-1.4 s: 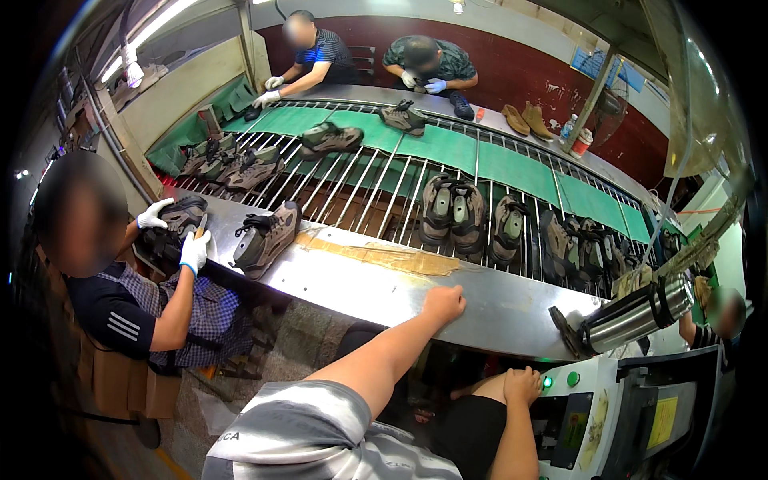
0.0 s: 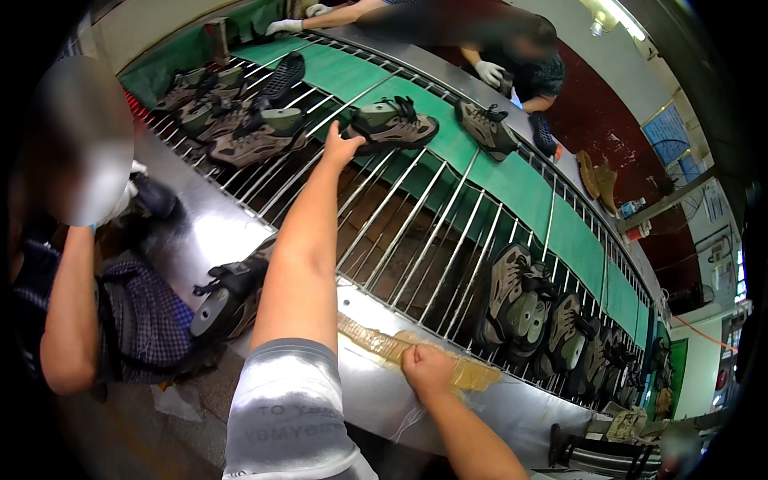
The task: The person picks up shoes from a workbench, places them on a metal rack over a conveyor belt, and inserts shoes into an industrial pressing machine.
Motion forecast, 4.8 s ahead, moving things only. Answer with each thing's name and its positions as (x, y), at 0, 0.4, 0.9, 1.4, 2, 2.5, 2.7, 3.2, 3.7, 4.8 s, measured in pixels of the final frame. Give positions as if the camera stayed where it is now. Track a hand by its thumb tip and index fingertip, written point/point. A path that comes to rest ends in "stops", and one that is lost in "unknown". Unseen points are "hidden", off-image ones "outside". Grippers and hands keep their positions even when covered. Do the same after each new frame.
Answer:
brown and black hiking shoe with green last: (390, 127) (409, 130) (406, 156) (472, 469) outside outside outside outside hidden hidden
left hand: (362, 139)/(333, 121) (404, 148)/(382, 132) (382, 148)/(377, 141) (412, 473)/(418, 441) outside outside outside outside outside outside
right hand: (412, 348)/(417, 358) (407, 345)/(412, 357) (402, 340)/(405, 347) (467, 449)/(458, 419) outside outside outside outside unknown

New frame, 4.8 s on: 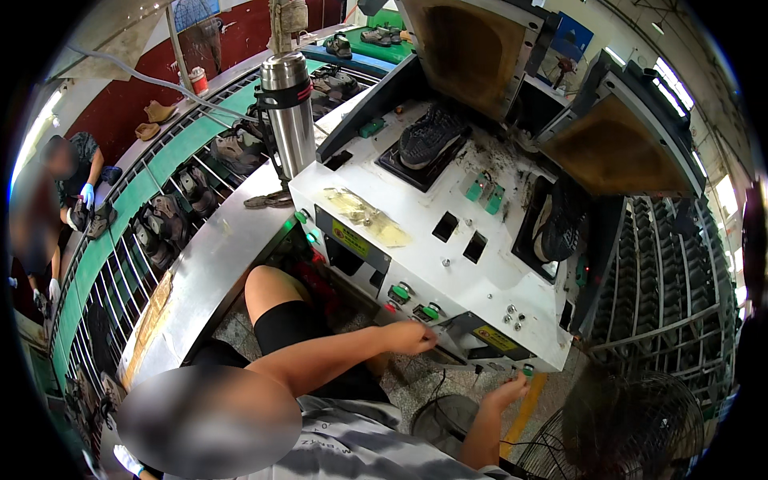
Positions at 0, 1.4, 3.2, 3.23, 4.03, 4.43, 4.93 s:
brown and black hiking shoe with green last: (432, 137) (453, 138) (128, 265) stops
brown and black hiking shoe with green last: hidden (102, 334) (102, 334) (102, 334) (101, 328) (106, 347) (152, 333)
left hand: (428, 343)/(428, 343) (196, 301)/(197, 302) (147, 273)/(129, 275) (147, 272)/(130, 274) (112, 335)/(94, 315) (92, 348)/(96, 342) (145, 353)/(162, 329)
right hand: (525, 370)/(521, 380) (445, 125)/(484, 120) (191, 295)/(186, 280) (191, 294)/(186, 279) (190, 299)/(184, 283) (188, 298)/(184, 282) (178, 324)/(171, 317)

